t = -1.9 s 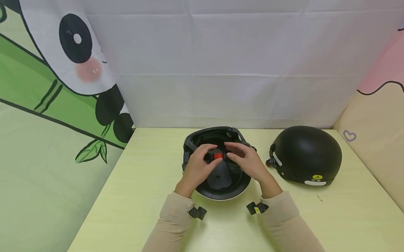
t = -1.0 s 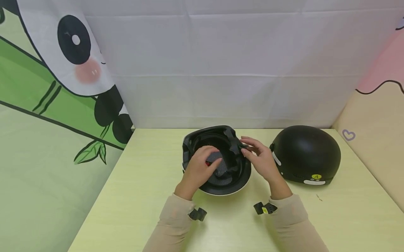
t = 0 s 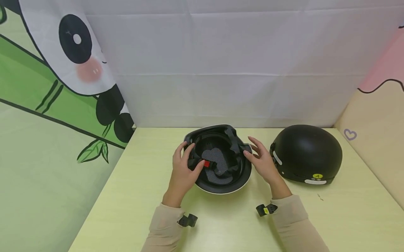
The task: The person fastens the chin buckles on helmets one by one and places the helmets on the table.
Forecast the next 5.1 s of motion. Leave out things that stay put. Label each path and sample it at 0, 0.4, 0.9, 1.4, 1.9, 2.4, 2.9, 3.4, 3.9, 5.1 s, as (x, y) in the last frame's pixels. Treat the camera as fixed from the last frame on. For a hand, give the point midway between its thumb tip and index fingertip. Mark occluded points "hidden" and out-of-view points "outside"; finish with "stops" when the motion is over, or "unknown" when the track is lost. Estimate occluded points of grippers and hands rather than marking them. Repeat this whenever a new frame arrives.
white helmet with black lining: (218, 159) (218, 159) (218, 159) (219, 159) (224, 155) (226, 152) stops
left hand: (194, 152) (188, 156) (187, 159) (189, 163) (193, 161) (196, 161) (200, 163) (202, 164) (200, 163) (213, 158)
right hand: (241, 144) (239, 146) (237, 147) (238, 146) (243, 141) (246, 136) (245, 134) (243, 134) stops

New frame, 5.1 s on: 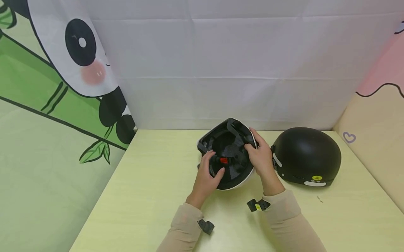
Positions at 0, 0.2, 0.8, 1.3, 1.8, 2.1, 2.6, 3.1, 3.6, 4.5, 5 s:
left hand: (214, 159) (223, 163) (236, 171) (239, 174) (237, 173) (235, 173) (230, 171) (228, 170) stops

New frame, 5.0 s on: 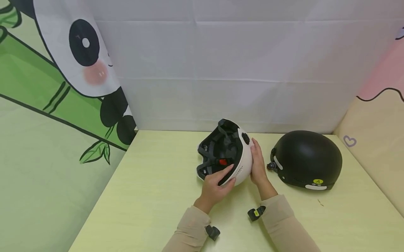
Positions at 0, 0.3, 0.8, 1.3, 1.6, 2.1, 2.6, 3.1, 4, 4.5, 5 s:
white helmet with black lining: (227, 153) (229, 152) (237, 151) (242, 153) (239, 153) (234, 153) (231, 153) (229, 154) stops
left hand: (228, 171) (229, 170) (229, 165) (226, 164) (221, 162) (214, 164) (210, 165) (208, 164) (207, 148) (201, 136) (206, 129)
right hand: (246, 141) (247, 139) (248, 133) (246, 131) (241, 129) (231, 128) (224, 127) (222, 127) stops

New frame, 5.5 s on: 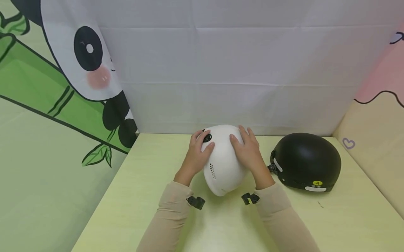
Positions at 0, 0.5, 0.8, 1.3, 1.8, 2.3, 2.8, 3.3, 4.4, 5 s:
white helmet with black lining: (225, 159) (225, 160) (222, 159) (219, 160) (217, 161) (212, 160) (204, 158) (192, 159) (180, 159) (178, 160)
left hand: (206, 136) (203, 137) (199, 138) (198, 140) (204, 145) (195, 147) (182, 147) (166, 149) (151, 152) (149, 151)
right hand: (230, 130) (241, 133) (238, 138) (236, 142) (233, 142) (224, 139) (209, 135) (190, 135) (173, 141) (174, 143)

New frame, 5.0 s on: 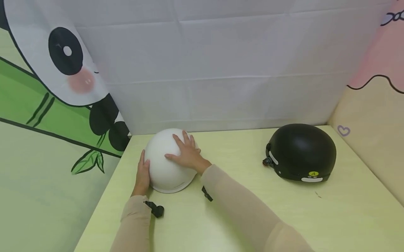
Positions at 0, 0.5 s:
left hand: (141, 153) (142, 144)
right hand: (166, 143) (183, 142)

